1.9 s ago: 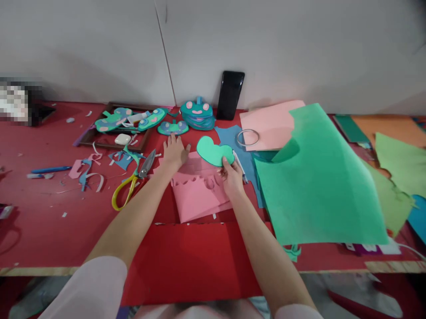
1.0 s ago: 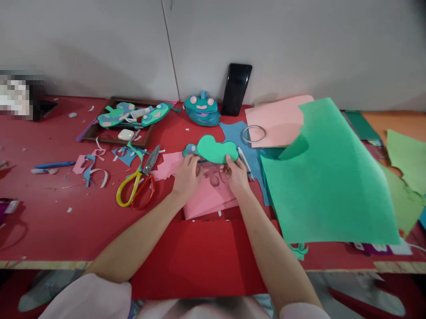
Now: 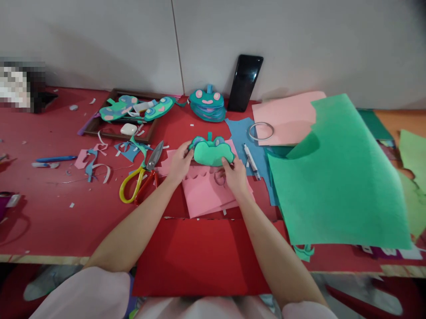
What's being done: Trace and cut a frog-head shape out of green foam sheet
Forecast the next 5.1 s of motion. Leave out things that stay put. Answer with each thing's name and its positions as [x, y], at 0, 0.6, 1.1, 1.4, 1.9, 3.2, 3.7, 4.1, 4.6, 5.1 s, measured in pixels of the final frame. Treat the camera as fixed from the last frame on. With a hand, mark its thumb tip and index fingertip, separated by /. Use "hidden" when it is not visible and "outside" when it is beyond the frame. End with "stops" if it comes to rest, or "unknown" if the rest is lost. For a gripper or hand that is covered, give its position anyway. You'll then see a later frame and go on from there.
decorated teal foam frog head: [209, 143] [215, 142] stops
right hand: [222, 158]/[223, 159] [224, 157]/[224, 162] [224, 157]/[224, 165] [227, 155]/[229, 158] [229, 154]/[234, 158] [231, 154]/[232, 157] stops

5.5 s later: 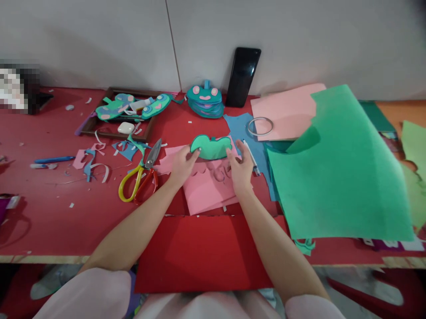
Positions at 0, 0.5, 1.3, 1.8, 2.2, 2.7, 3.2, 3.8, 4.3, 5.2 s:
plain green foam frog-head cutout: [211, 149] [235, 137] [235, 136] [234, 136] [234, 137] [234, 137] [233, 138] [233, 138] [229, 140] [231, 144]
decorated teal foam frog head: [213, 139] [212, 148] [209, 145] [205, 133] stops
left hand: [200, 149]/[202, 148] [209, 159]/[212, 160] [208, 162]/[213, 159] [215, 168]/[221, 164] [214, 169]/[220, 158] [218, 174]/[222, 159] [217, 168]/[217, 154] [204, 156]/[207, 147] [200, 158]/[203, 149] [204, 164]/[200, 149]
right hand: [230, 150]/[237, 140] [250, 145]/[250, 156] [248, 146]/[250, 155] [248, 145]/[250, 155] [249, 145]/[250, 156] [249, 145]/[250, 155] [248, 145]/[249, 155] [250, 144]/[248, 154] [246, 147]/[246, 156] [244, 150]/[246, 156]

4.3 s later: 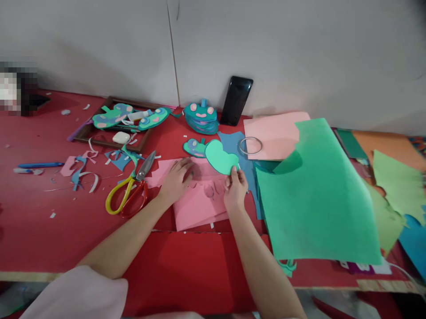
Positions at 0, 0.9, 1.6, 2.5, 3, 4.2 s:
plain green foam frog-head cutout: [220, 159] [222, 163] [210, 167] [212, 173] [205, 177] [204, 177]
left hand: [192, 173]/[196, 164] [195, 179]/[193, 164] [194, 177]/[194, 165] [194, 177]/[196, 165] [190, 182]/[197, 164] [187, 180]/[194, 166]
right hand: [235, 167]/[235, 175] [234, 170]/[236, 174] [226, 168]/[227, 174] [228, 174]/[229, 178] [221, 175]/[221, 178] [221, 174]/[220, 176]

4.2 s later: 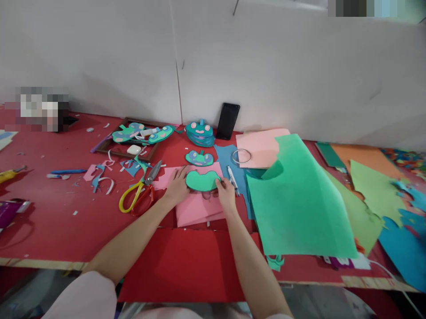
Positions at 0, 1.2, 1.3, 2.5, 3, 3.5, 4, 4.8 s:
plain green foam frog-head cutout: [202, 182] [202, 184] [202, 184] [207, 181] [211, 179] [207, 176] stops
left hand: [188, 185]/[194, 172] [194, 185]/[197, 170] [193, 184]/[196, 170] [199, 161]/[193, 154] [189, 167]/[191, 166] [200, 174]/[198, 179] [199, 171]/[198, 174] [199, 171]/[197, 175]

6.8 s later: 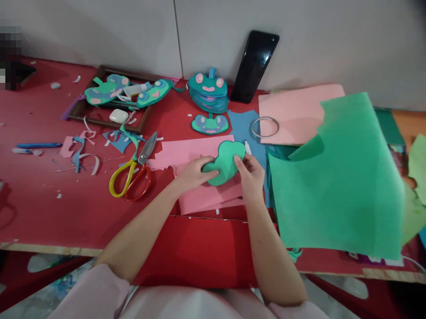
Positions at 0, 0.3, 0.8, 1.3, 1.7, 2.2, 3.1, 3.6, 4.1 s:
plain green foam frog-head cutout: [224, 164] [219, 165] [216, 157] [211, 155] [211, 156] [180, 143] [145, 139] [160, 137] [185, 145]
scissors with yellow and red handles: [136, 166] [136, 166] [136, 166] [136, 166] [136, 166] [136, 166] [136, 166] [139, 176] [153, 183]
left hand: [219, 171]/[216, 168] [217, 166]/[214, 167] [216, 161]/[212, 165] [218, 162]/[215, 165] [217, 161]/[215, 173] [191, 149]/[193, 157] [156, 148]/[156, 147] [167, 148]/[162, 150] [194, 160]/[193, 154]
right hand: [237, 158]/[235, 157] [228, 161]/[227, 158] [231, 159]/[231, 159] [233, 158]/[227, 161] [228, 160]/[227, 163] [216, 168]/[213, 170] stops

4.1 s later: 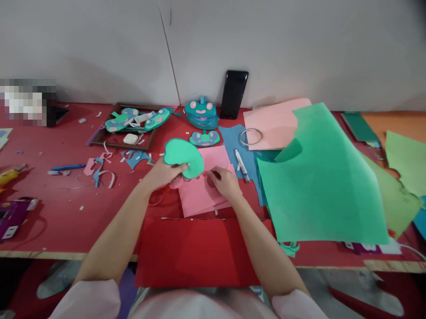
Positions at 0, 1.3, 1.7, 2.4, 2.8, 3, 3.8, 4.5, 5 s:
plain green foam frog-head cutout: [184, 156] [209, 142] [175, 140] [217, 162] [204, 154] [201, 153] [186, 147] [208, 155] [210, 151]
scissors with yellow and red handles: [160, 190] [192, 182] [223, 174] [226, 179] [216, 171] [212, 170] [238, 162] [248, 161] [249, 159]
left hand: [192, 167]/[191, 163] [218, 150]/[212, 144] [188, 142]/[182, 136] [222, 167]/[222, 162] [211, 157]/[208, 152] [208, 155]/[205, 151] [195, 149]/[198, 154] [222, 161]/[219, 164] [223, 155]/[223, 153]
right hand: [211, 172]/[209, 174] [212, 167]/[208, 174] [231, 159]/[226, 166] [237, 159]/[230, 163] [230, 164]/[231, 158] [218, 168]/[219, 164] [221, 166]/[228, 171] [225, 162]/[233, 167] [230, 159]/[234, 167]

